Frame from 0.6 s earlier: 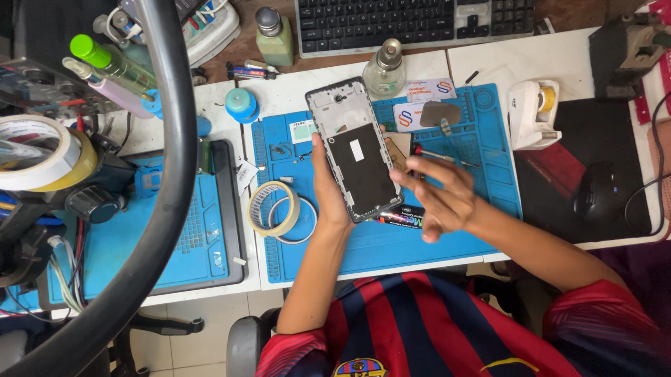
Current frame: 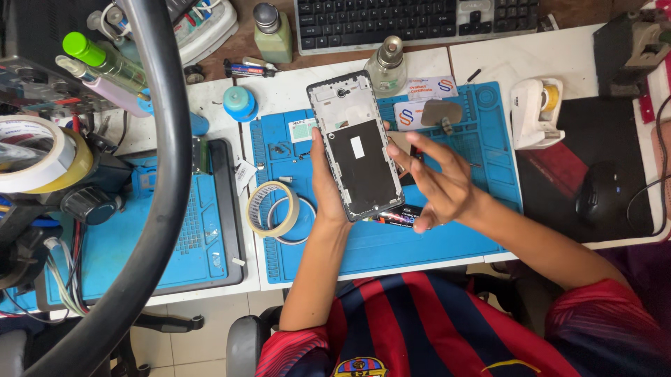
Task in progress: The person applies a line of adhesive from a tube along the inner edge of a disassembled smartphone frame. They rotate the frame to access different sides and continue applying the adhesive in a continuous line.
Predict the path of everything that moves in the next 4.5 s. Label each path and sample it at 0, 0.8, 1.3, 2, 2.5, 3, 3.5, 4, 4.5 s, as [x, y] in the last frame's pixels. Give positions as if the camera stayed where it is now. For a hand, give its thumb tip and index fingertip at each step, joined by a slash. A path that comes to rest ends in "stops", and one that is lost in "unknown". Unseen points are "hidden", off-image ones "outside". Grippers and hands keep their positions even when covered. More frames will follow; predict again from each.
disassembled smartphone frame: [355, 146] [351, 143] [346, 140] [314, 156] [309, 159] [307, 156] [317, 153] [349, 158] [376, 172]
left hand: [315, 132]/[369, 117] [308, 130]/[364, 112] [300, 129]/[358, 106] [276, 186]/[306, 129] [269, 193]/[296, 129] [261, 176]/[298, 114] [267, 164]/[309, 108] [299, 157]/[354, 122] [331, 161]/[390, 152]
right hand: [416, 226]/[414, 156] [424, 243]/[415, 178] [428, 234]/[421, 169] [396, 247]/[419, 179] [404, 241]/[425, 176] [409, 237]/[422, 181] [433, 214]/[443, 158] [431, 218]/[426, 152] [445, 191]/[444, 106]

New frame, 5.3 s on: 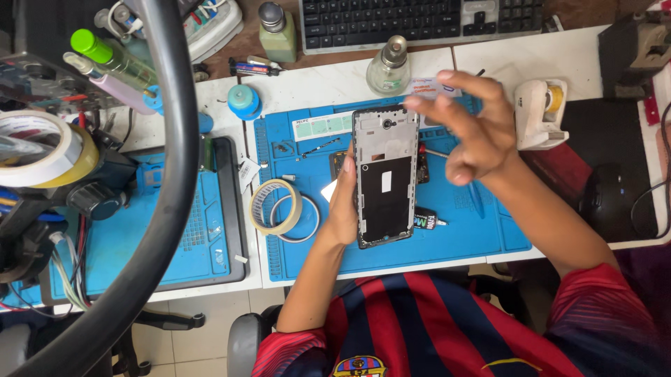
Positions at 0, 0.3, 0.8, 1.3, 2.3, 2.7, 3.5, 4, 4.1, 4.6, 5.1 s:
disassembled smartphone frame: [385, 176] [391, 177] [396, 173] [388, 179] [390, 174] [379, 170] [367, 169] [373, 174] [372, 172] [369, 169] [380, 155]
left hand: [348, 157]/[379, 131] [362, 165]/[377, 116] [382, 167]/[379, 113] [370, 175]/[364, 120] [387, 172]/[372, 124] [356, 156]/[357, 115] [334, 150]/[353, 109] [341, 151]/[363, 113] [340, 153]/[361, 113] [335, 155]/[350, 110] [375, 190]/[323, 120]
right hand: [449, 177]/[434, 86] [433, 182]/[415, 98] [430, 173]/[423, 94] [423, 154]/[418, 88] [390, 179]/[412, 108] [395, 179]/[419, 107] [396, 159]/[407, 86] [394, 172]/[405, 83] [400, 198]/[401, 100] [405, 191]/[402, 100] [397, 207]/[418, 110]

